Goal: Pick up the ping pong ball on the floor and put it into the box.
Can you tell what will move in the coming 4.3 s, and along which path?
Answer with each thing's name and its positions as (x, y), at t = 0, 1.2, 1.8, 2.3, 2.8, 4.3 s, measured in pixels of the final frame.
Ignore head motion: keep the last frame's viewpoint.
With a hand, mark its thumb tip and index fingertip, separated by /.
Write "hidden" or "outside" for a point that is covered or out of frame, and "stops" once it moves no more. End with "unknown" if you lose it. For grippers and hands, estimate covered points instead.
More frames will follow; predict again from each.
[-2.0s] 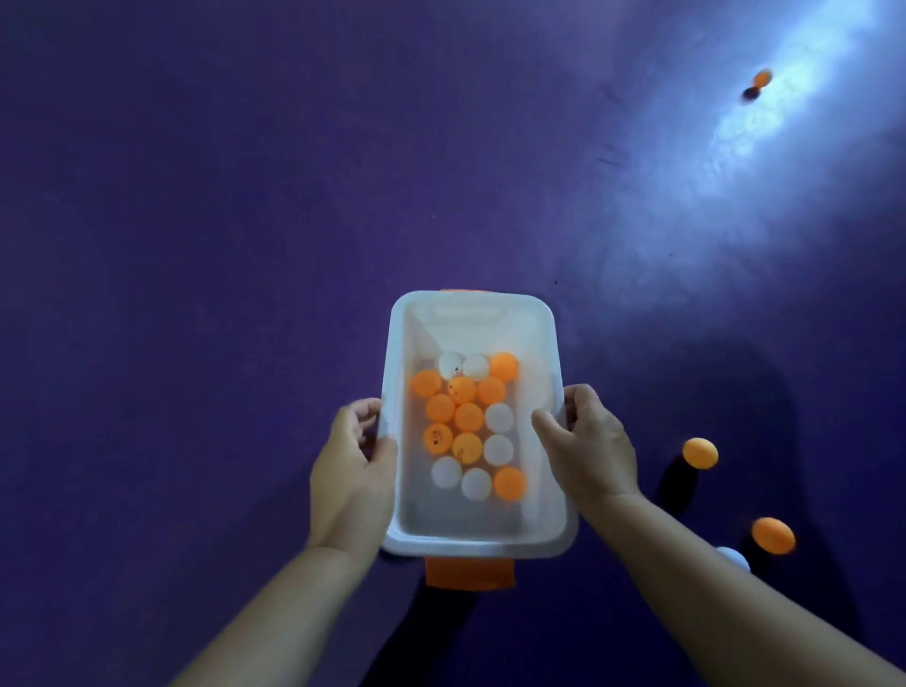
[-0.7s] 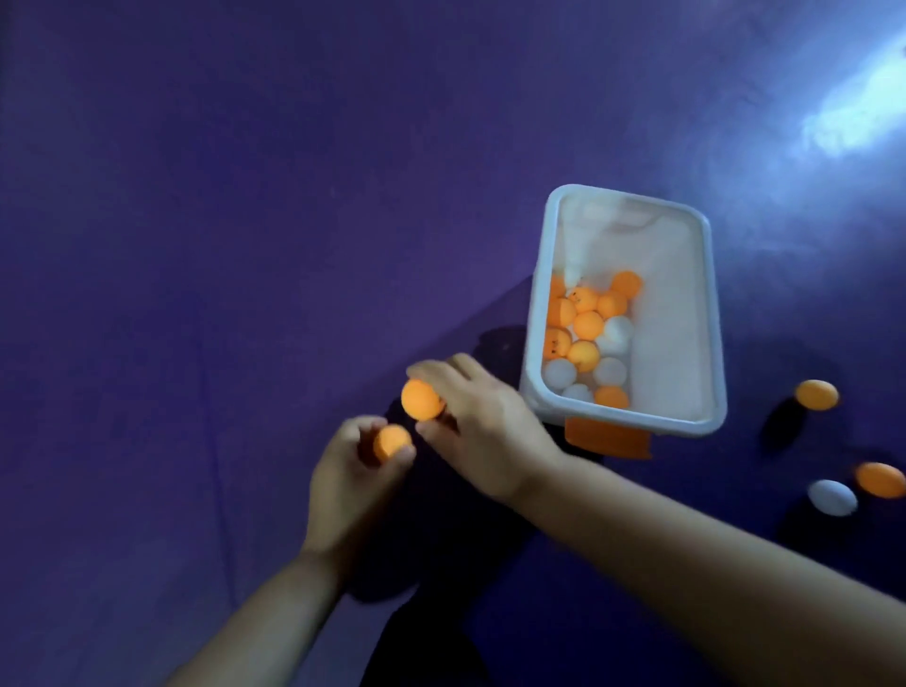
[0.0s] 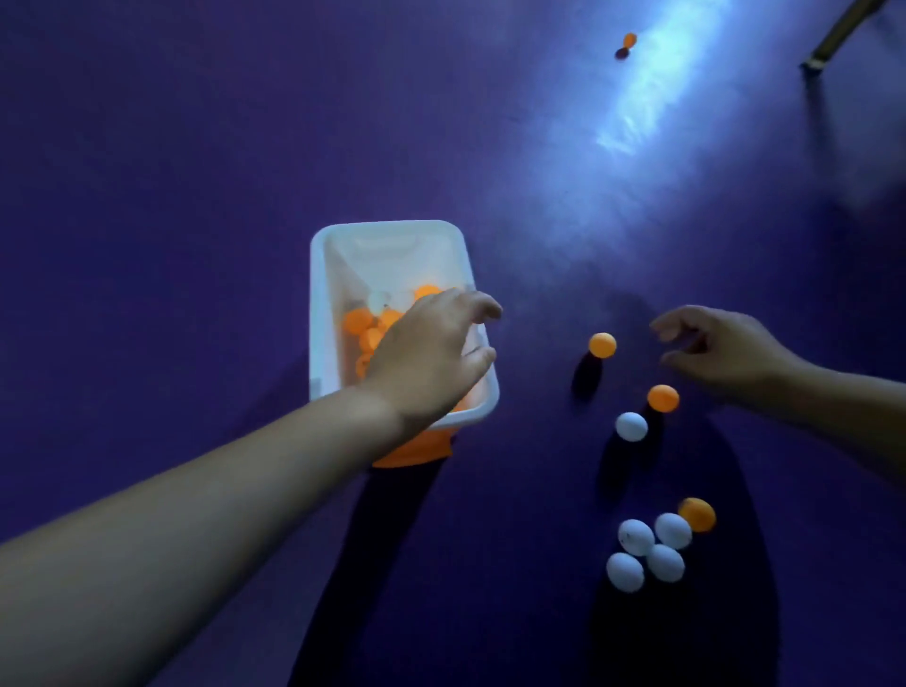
orange ping pong ball: (602, 344) (602, 347) (608, 341) (406, 290) hidden hidden
orange ping pong ball: (662, 398) (685, 411) (677, 403) (468, 318) hidden hidden
white ping pong ball: (672, 530) (672, 530) (672, 530) (672, 530) (672, 530) (684, 511)
left hand: (489, 345)/(498, 308) (603, 369)/(613, 331) (633, 346)/(605, 320) (436, 294)/(411, 267) (526, 372)/(532, 357) (658, 534)/(652, 491)
right hand: (667, 361)/(653, 337) (670, 411)/(680, 390) (661, 408)/(673, 379) (460, 337)/(476, 278) (629, 379)/(628, 359) (682, 530)/(682, 489)

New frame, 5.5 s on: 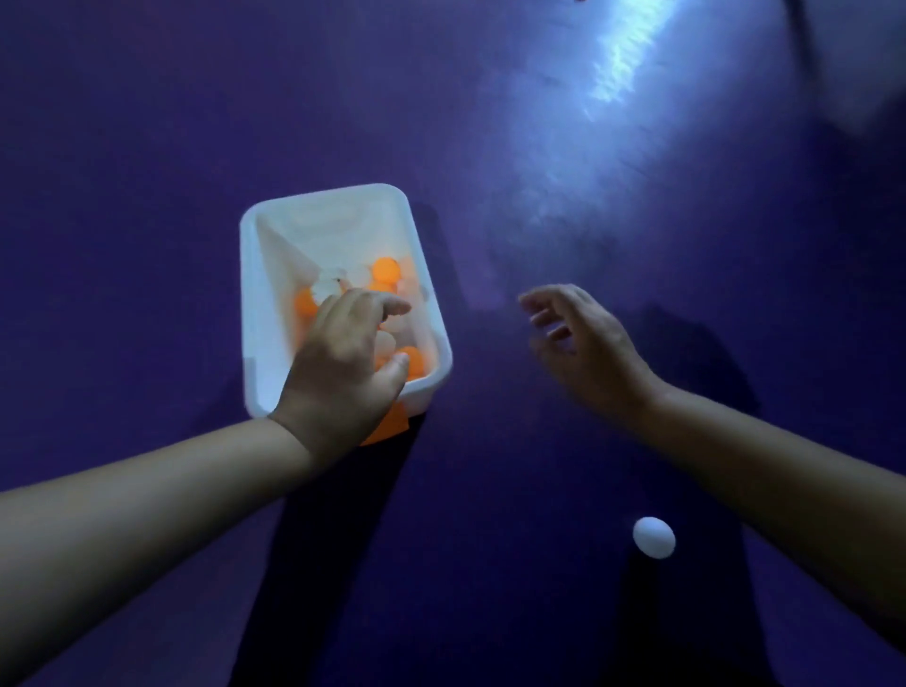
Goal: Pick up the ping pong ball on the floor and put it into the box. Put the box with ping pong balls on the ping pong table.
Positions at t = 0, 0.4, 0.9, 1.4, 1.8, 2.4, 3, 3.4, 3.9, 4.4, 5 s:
white plastic box with orange latches: (344, 305) (344, 305) (344, 305) (344, 305) (335, 253) hidden hidden hidden hidden hidden outside
white ping pong ball: (654, 537) (653, 538) (567, 417) hidden hidden hidden hidden hidden hidden hidden hidden
left hand: (394, 356)/(395, 315) (553, 360)/(550, 338) (486, 302)/(492, 289) (268, 267)/(261, 236) (239, 251)/(228, 264) unknown
right hand: (540, 343)/(522, 308) (631, 538)/(629, 495) (547, 421)/(556, 387) (406, 298)/(412, 249) (418, 253)/(429, 233) unknown

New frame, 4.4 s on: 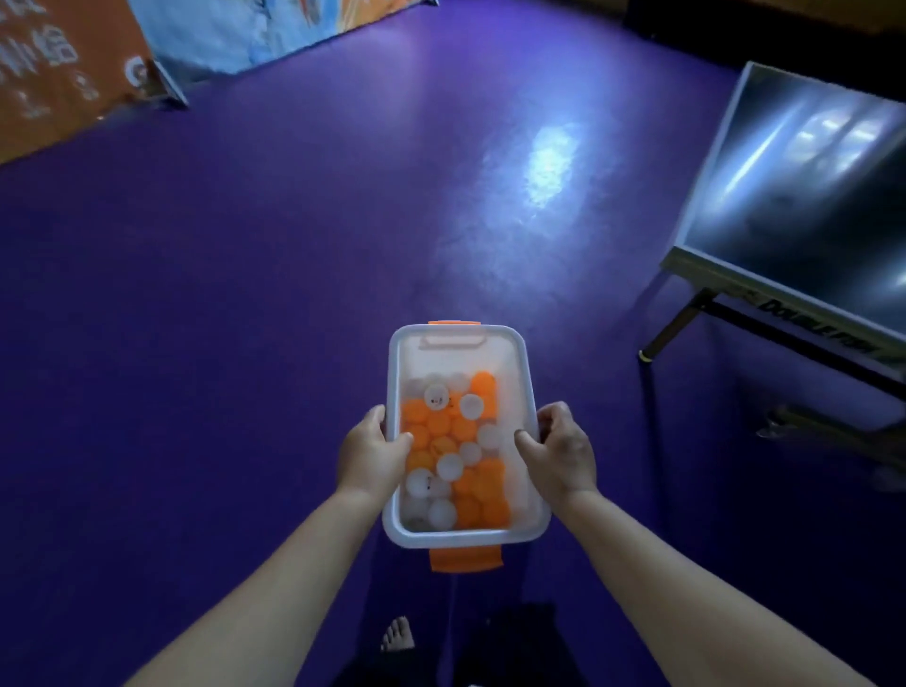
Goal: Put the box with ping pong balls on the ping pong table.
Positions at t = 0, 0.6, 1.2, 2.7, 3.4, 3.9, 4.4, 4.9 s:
white plastic box with orange latches: (464, 435) (537, 294) (482, 340) (528, 341) (528, 273) (475, 188) (482, 104) (509, 61)
left hand: (406, 436)/(406, 433) (504, 288)/(505, 283) (460, 336)/(456, 336) (509, 335)/(507, 334) (500, 259)/(499, 256) (445, 179)/(443, 178) (455, 94)/(449, 96) (486, 50)/(485, 49)
right hand: (520, 429)/(536, 427) (572, 292)/(583, 292) (510, 330)/(511, 340) (549, 345)/(546, 337) (559, 283)/(554, 276) (510, 189)/(504, 175) (513, 108)/(510, 96) (536, 64)/(535, 54)

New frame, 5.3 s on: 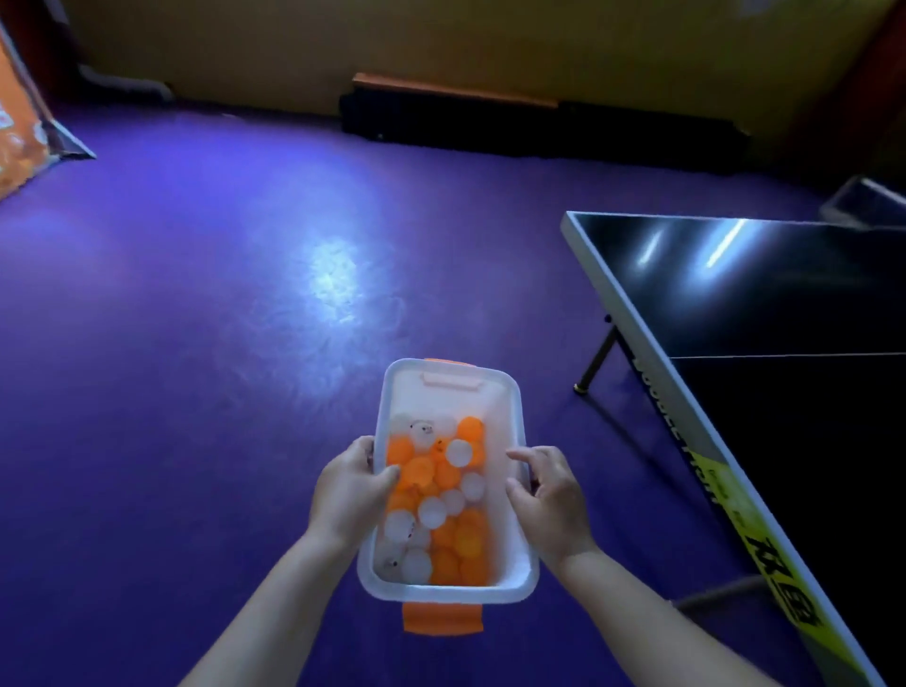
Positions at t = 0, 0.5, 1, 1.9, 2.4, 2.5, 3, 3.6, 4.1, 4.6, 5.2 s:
white plastic box with orange latches: (449, 482) (570, 393) (631, 396) outside outside outside outside hidden outside outside outside
left hand: (397, 465)/(397, 454) (538, 355)/(532, 353) (603, 345)/(598, 341) (877, 654)/(882, 644) outside outside outside unknown
right hand: (511, 481)/(507, 453) (627, 407)/(627, 383) (681, 417)/(690, 398) outside outside outside unknown

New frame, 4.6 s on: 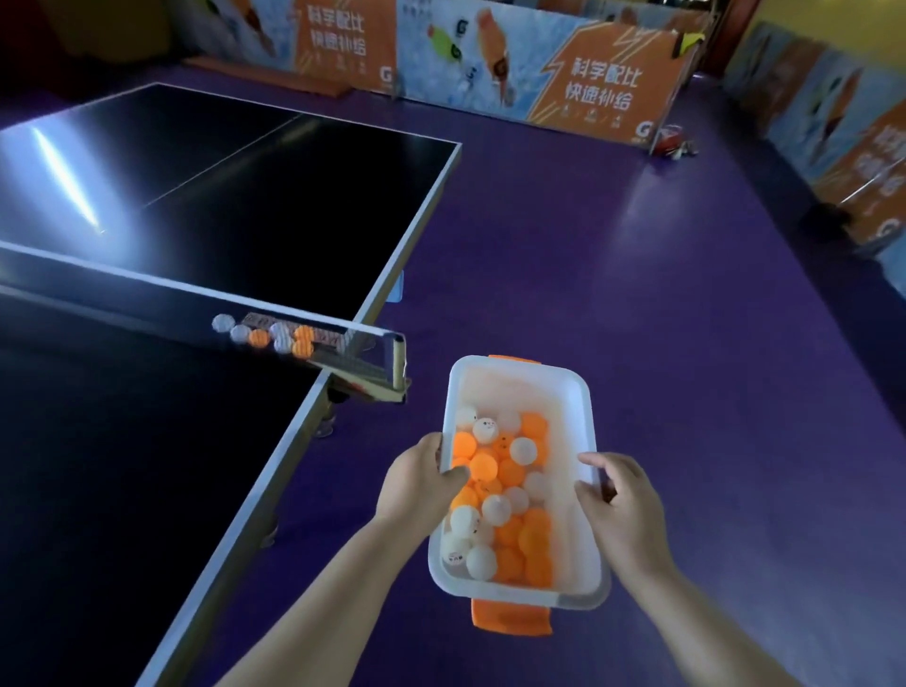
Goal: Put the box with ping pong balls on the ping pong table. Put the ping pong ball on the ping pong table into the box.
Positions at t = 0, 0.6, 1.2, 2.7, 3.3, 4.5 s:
white plastic box with orange latches: (520, 483) (489, 288) (384, 225) (316, 214) stops
white ping pong ball: (241, 334) (241, 334) (241, 334) (241, 334) (241, 334) (247, 304)
orange ping pong ball: (304, 334) (304, 334) (304, 334) (304, 334) (296, 334) (313, 355)
left hand: (464, 466)/(458, 454) (460, 276)/(454, 270) (359, 212)/(355, 210) (294, 228)/(286, 234) (288, 297)/(276, 300) (332, 330)/(309, 325)
right hand: (583, 489)/(578, 460) (524, 270)/(516, 258) (409, 201)/(398, 194) (298, 178)/(289, 174) (237, 291)/(208, 299) (249, 292)/(226, 299)

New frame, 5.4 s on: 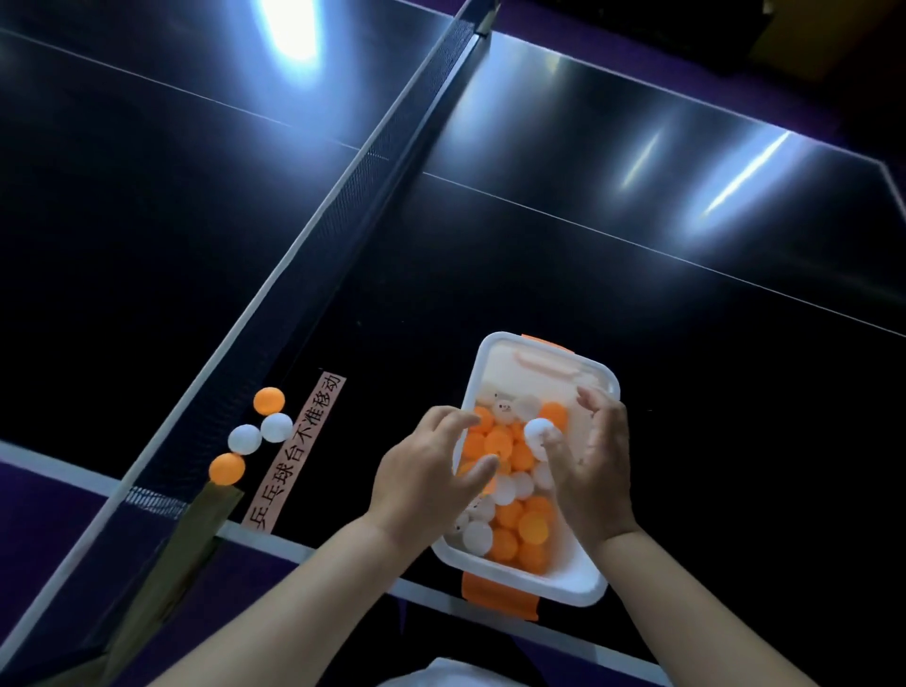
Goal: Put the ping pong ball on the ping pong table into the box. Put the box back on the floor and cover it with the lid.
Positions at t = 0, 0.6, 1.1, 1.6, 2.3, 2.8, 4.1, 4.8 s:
white plastic box with orange latches: (529, 467) (529, 467) (529, 467) (529, 467) (529, 467) (529, 467) (526, 470) (529, 488)
orange ping pong ball: (269, 401) (269, 401) (269, 401) (269, 401) (338, 364) (546, 420) hidden hidden
white ping pong ball: (245, 439) (245, 439) (245, 439) (245, 439) (257, 439) (415, 423) hidden hidden
orange ping pong ball: (226, 469) (227, 459) (270, 478) (267, 488) (336, 459) (393, 436) hidden hidden
left hand: (495, 452)/(478, 410) (247, 485)/(230, 460) (257, 496)/(237, 467) (255, 478)/(234, 469) (276, 457)/(257, 413) (432, 417)/(419, 425) (472, 427)/(468, 368) (485, 452)/(501, 426)
right hand: (552, 425)/(577, 386) (340, 410)/(330, 383) (267, 436)/(244, 403) (278, 401)/(288, 389) (304, 358)/(338, 369) (565, 425)/(581, 395) (587, 493)/(585, 459) (618, 529)/(627, 500)

